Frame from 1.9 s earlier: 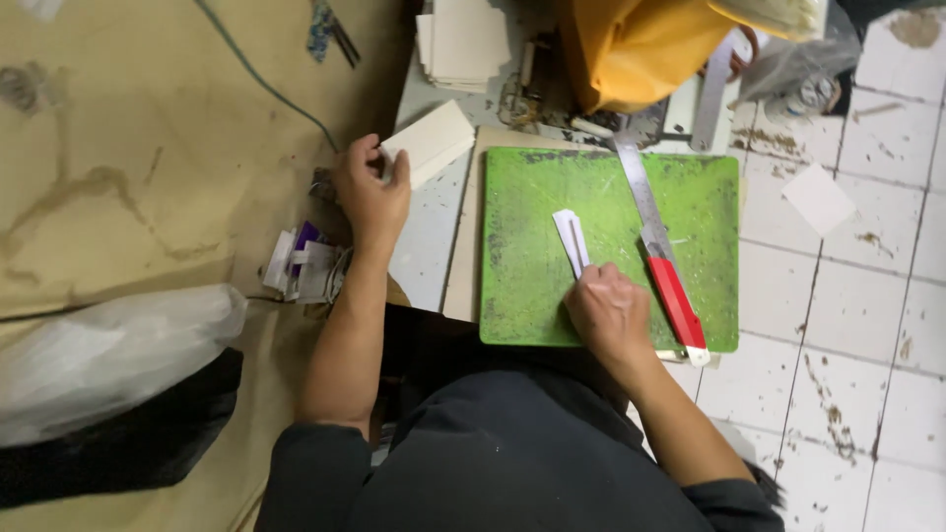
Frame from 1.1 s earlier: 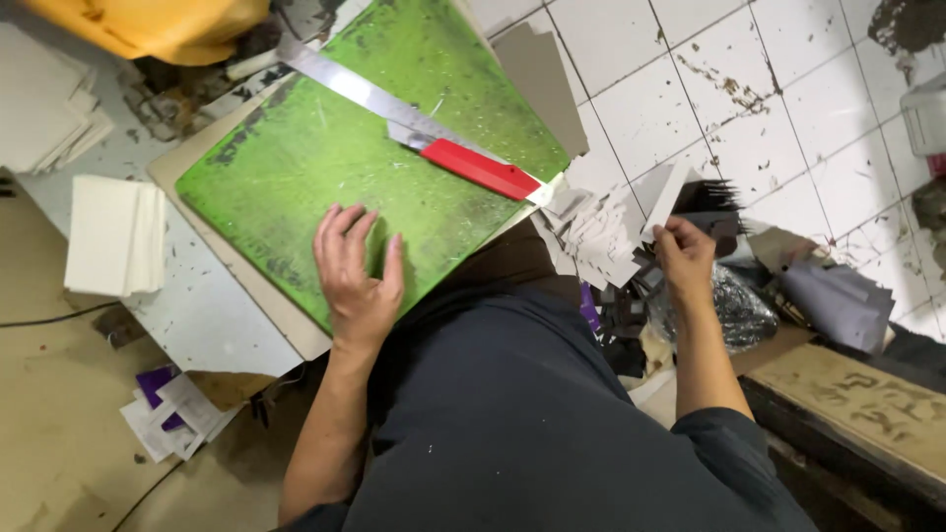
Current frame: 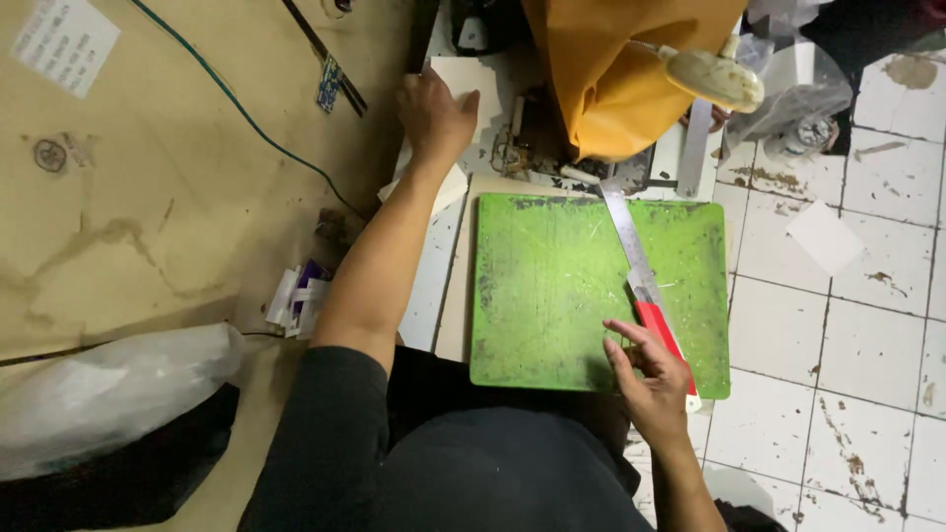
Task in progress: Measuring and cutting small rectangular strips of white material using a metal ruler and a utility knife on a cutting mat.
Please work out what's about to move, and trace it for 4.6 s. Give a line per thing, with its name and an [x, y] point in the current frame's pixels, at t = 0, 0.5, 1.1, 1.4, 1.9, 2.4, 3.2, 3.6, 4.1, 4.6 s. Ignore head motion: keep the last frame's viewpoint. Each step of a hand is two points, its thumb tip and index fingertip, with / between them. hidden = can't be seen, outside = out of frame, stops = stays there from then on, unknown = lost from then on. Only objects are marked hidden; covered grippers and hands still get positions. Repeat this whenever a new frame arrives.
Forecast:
small stack of white cards: [464, 83] [461, 65] [581, 283] [573, 293] [600, 289] [543, 318] [554, 316] [551, 310] [553, 310] [570, 306]
narrow white template card: [421, 180] [421, 180] [421, 180] [421, 179] [463, 228] hidden hidden hidden hidden hidden
left hand: [478, 93]/[435, 81] [485, 86]/[427, 57] [520, 244]/[504, 212] [415, 199]/[388, 174] [442, 232]/[438, 223] [533, 314]/[507, 274] [530, 318]/[535, 306] [523, 315]/[528, 299] [530, 324]/[532, 306] [554, 314]/[560, 312]
right hand: [609, 346]/[609, 323] [614, 336]/[614, 314] [591, 316]/[593, 304] [589, 323]/[595, 319] [613, 315]/[611, 308] [574, 341]/[565, 322] [598, 343]/[600, 300] [592, 324]/[600, 291] [591, 325]/[591, 297] [622, 338]/[616, 293]

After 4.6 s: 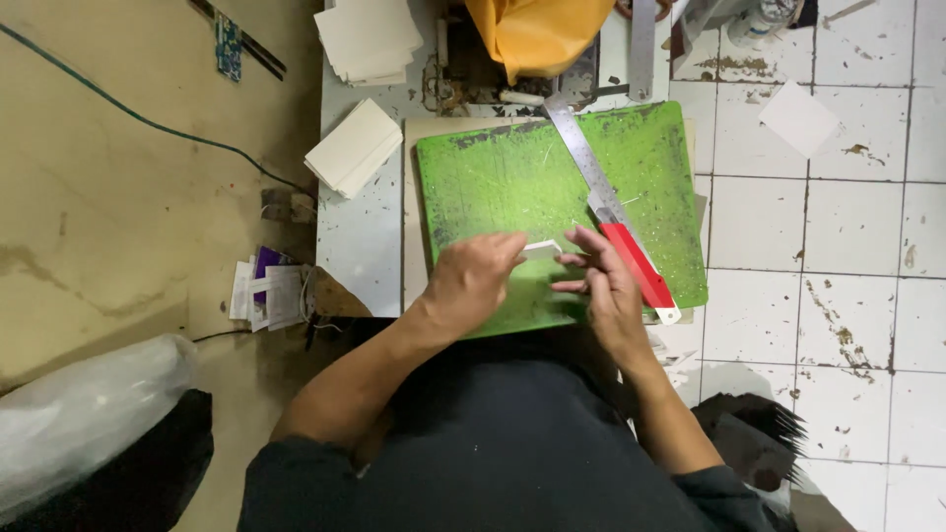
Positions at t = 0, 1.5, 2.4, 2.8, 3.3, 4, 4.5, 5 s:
metal ruler: [593, 177] [593, 177] [572, 244] [562, 246] [549, 248] [529, 259] [551, 249] [575, 238]
red utility knife: [634, 263] [647, 213] [664, 229] stops
small stack of white cards: [532, 250] [489, 243] [492, 225] [491, 228] [490, 231] stops
left hand: [517, 260]/[522, 257] [492, 242]/[483, 225] [497, 232]/[482, 207] [500, 234]/[486, 210] [503, 235]/[488, 213] [504, 232]/[485, 222] [505, 237]/[490, 221] [507, 241]/[499, 221]
right hand: [591, 273]/[578, 227] [643, 221]/[641, 186] [596, 344]/[599, 304] [576, 343]/[582, 301] [568, 344]/[575, 302] [555, 351]/[559, 313] [558, 349]/[563, 307] [591, 330]/[606, 289]

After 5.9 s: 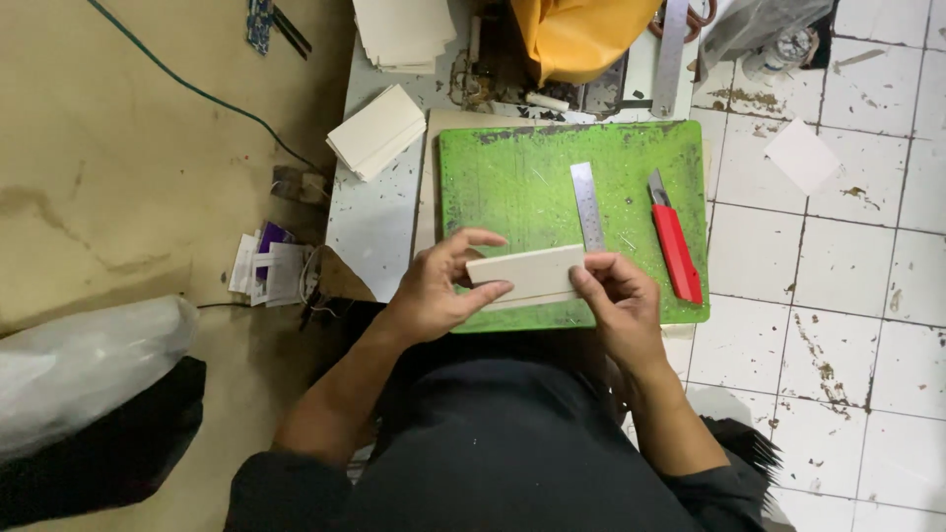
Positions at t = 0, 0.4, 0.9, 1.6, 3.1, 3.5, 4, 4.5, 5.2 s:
metal ruler: [593, 236] [593, 236] [593, 236] [593, 236] [575, 255] [577, 259] [577, 226] stops
small stack of white cards: [528, 276] [533, 245] [528, 241] [527, 237] [497, 227] [500, 228] [554, 270] [565, 273] [583, 258]
left hand: [507, 293]/[504, 242] [498, 253]/[477, 220] [489, 246]/[479, 227] [484, 234]/[476, 220] [473, 236]/[468, 201] [496, 248]/[472, 184] [529, 274]/[537, 238] [534, 272]/[540, 266] [547, 270]/[541, 253]
right hand: [575, 269]/[573, 263] [580, 268]/[593, 242] [562, 285]/[579, 249] [561, 290]/[581, 252] [592, 357]/[621, 323] [596, 356]/[622, 324] [556, 290]/[593, 232] [556, 281]/[558, 274] [617, 258]/[625, 256]

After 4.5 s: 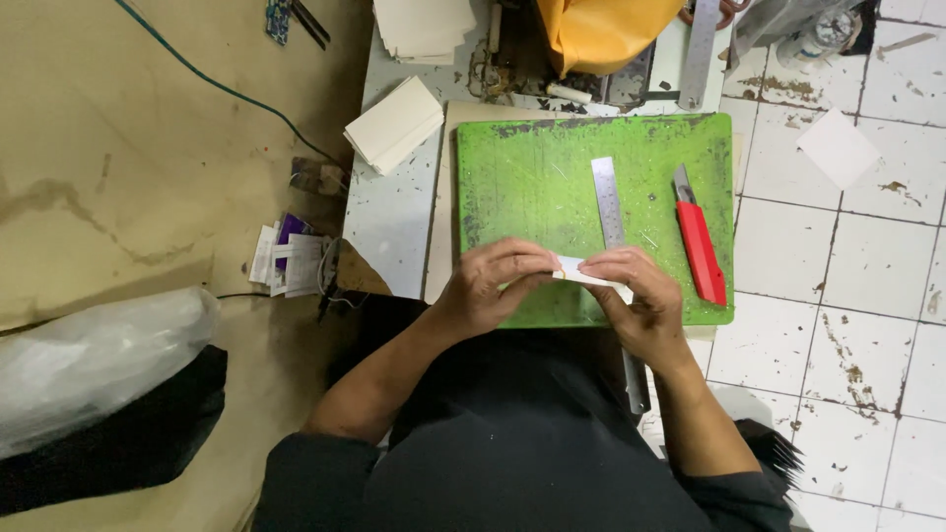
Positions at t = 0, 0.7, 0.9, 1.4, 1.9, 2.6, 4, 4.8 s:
metal ruler: [615, 244] [615, 244] [615, 244] [615, 244] [615, 244] [615, 244] [542, 230] [513, 205]
small stack of white cards: [585, 275] [605, 259] [605, 255] [601, 248] [591, 251] [579, 284] [513, 225] [517, 222]
left hand: [553, 273]/[560, 267] [567, 271]/[562, 254] [573, 270]/[566, 254] [572, 259]/[570, 248] [550, 253]/[549, 237] [557, 293]/[565, 256] [521, 266]/[501, 211] [523, 264]/[503, 202]
right hand: [577, 282]/[578, 275] [639, 259]/[648, 257] [631, 252]/[635, 251] [610, 252]/[612, 247] [616, 260]/[625, 258] [586, 288]/[589, 278] [576, 343]/[590, 307] [551, 329]/[555, 294]

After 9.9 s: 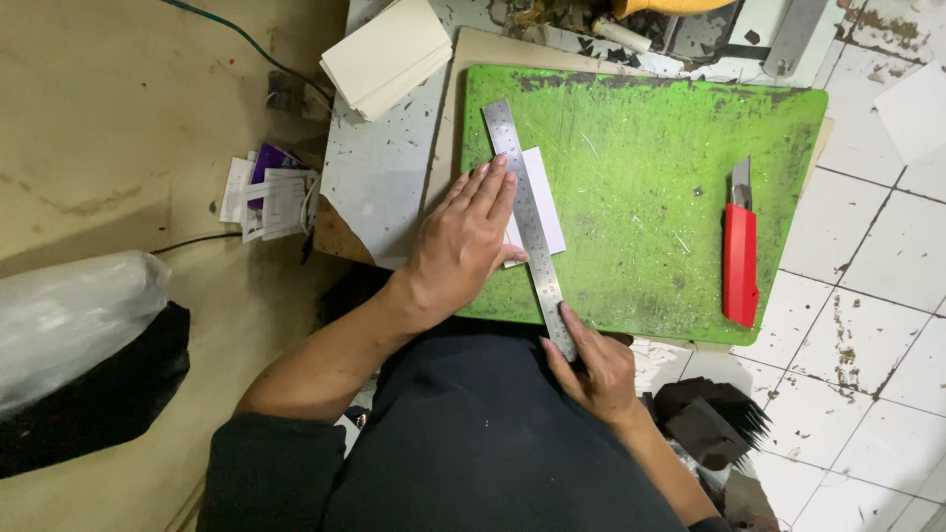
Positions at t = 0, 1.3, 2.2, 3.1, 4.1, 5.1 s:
red utility knife: [739, 251] [739, 251] [739, 251] [735, 250] [551, 205] [585, 313]
left hand: [523, 256]/[511, 180] [522, 257]/[511, 180] [525, 256]/[512, 180] [544, 255]/[513, 169] [502, 214]/[511, 179] [528, 257]/[510, 175]
right hand: [545, 341]/[556, 305] [546, 339]/[557, 304] [545, 339]/[555, 301] [700, 263]/[762, 247] [570, 258]/[559, 197] [617, 393]/[592, 313]

